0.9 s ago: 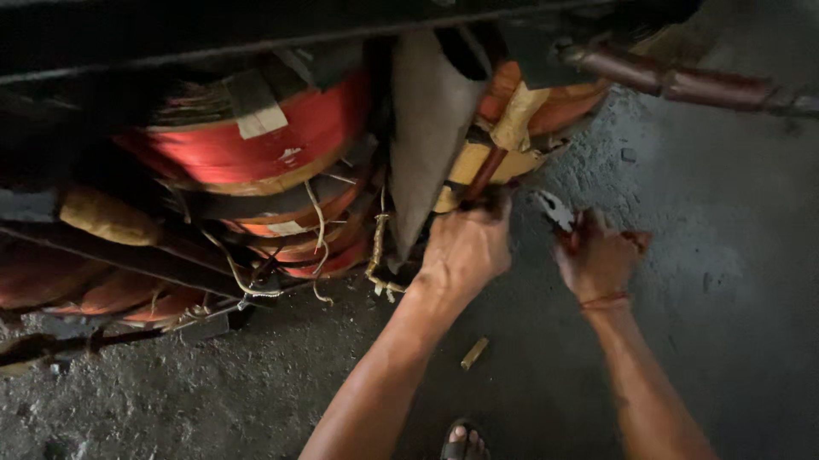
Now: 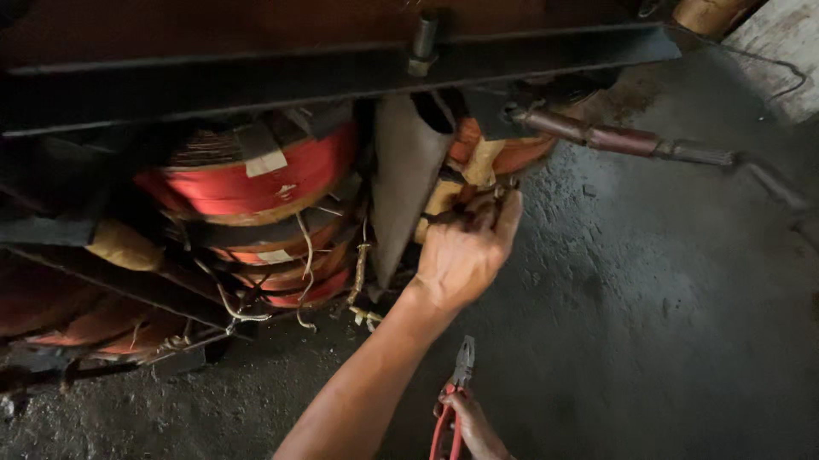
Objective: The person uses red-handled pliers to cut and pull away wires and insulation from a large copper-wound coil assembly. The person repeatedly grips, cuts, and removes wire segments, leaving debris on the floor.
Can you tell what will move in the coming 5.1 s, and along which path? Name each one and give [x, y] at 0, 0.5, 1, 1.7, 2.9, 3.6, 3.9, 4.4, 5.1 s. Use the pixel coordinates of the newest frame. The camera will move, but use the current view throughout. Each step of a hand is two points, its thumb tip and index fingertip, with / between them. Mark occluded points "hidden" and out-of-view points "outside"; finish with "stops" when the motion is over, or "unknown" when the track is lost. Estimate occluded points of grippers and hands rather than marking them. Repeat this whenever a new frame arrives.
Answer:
red-handled pliers: [454, 394] [469, 366] [493, 284] [514, 258] [511, 255] [471, 382] [474, 374] [468, 392] [523, 343]
left hand: [493, 225]/[513, 188] [506, 199]/[507, 209] [490, 219]/[488, 202] [496, 212]/[506, 188] [506, 318]/[471, 285] [518, 174]/[486, 123] [509, 148]/[508, 134] [480, 234]/[467, 156] [493, 205]/[459, 164]
right hand: [445, 391]/[442, 392] [462, 368]/[458, 363] [474, 306]/[467, 283] [502, 260]/[485, 242] [483, 272]/[478, 255] [444, 364]/[443, 355] [446, 369]/[446, 358] [451, 387]/[449, 375] [501, 369]/[507, 340]

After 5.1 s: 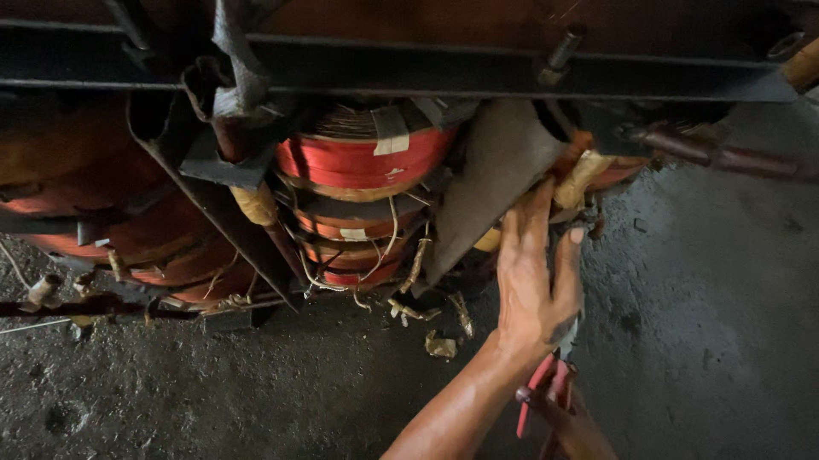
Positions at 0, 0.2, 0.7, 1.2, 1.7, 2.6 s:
red-handled pliers: [554, 367] [537, 378] [604, 310] [628, 247] [654, 219] [495, 379]
left hand: [575, 222]/[544, 176] [570, 217]/[541, 182] [567, 211]/[537, 175] [557, 219]/[536, 200] [560, 224]/[544, 213] [509, 250]/[524, 214]
right hand: [527, 388]/[537, 360] [521, 390]/[524, 369] [614, 339]/[593, 315] [636, 271]/[642, 252] [659, 239]/[662, 228] [492, 384]/[484, 370]

